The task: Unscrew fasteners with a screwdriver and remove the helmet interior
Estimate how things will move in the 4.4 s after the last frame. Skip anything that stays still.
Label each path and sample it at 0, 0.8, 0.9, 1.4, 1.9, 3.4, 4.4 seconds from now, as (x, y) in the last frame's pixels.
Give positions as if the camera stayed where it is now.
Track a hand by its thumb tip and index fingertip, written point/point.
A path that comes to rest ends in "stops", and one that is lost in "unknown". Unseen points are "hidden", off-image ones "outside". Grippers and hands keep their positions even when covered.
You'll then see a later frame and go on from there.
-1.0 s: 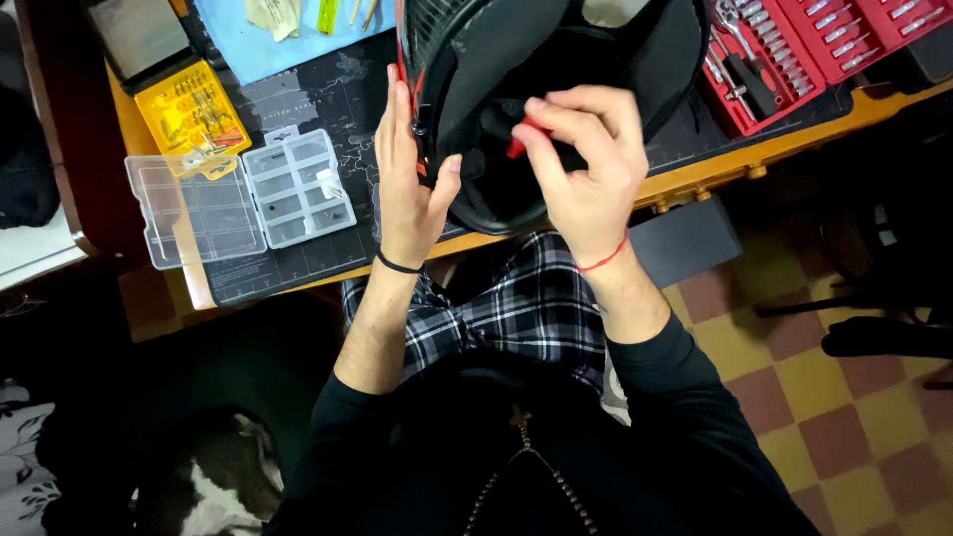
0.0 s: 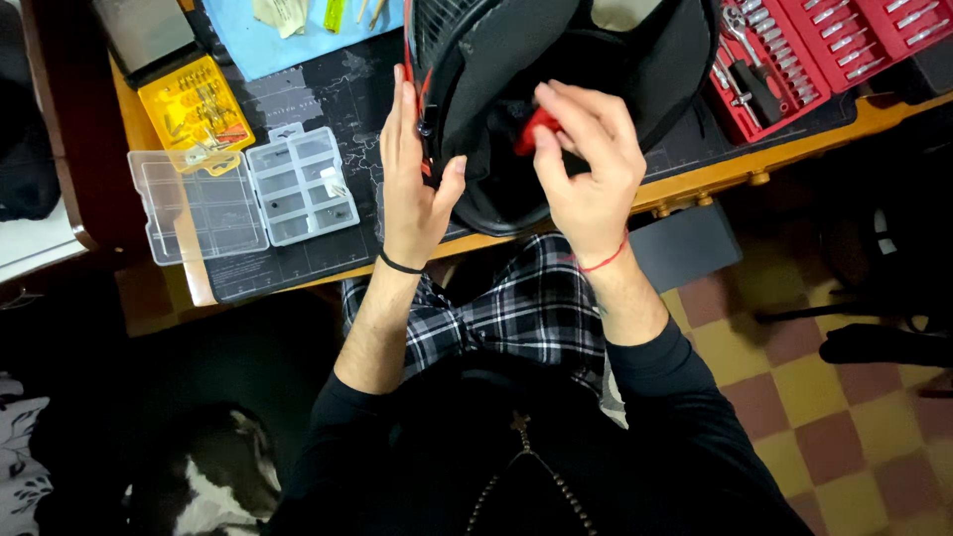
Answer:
red-handled screwdriver: (533, 134) (550, 140) (551, 137) (549, 133) (556, 142) (586, 163) (582, 164)
black and red motorcycle helmet: (548, 83) (565, 84) (563, 84) (561, 82) (561, 84) (581, 93) (577, 95)
left hand: (465, 155)/(407, 87) (473, 156)/(421, 85) (471, 154)/(422, 85) (469, 152)/(421, 84) (466, 151)/(414, 84) (485, 160)/(439, 91) (480, 159)/(432, 91)
right hand: (541, 120)/(543, 93) (530, 148)/(556, 93) (536, 132)/(563, 88) (546, 129)/(571, 88) (572, 140)/(582, 80) (585, 161)/(620, 148) (582, 162)/(617, 148)

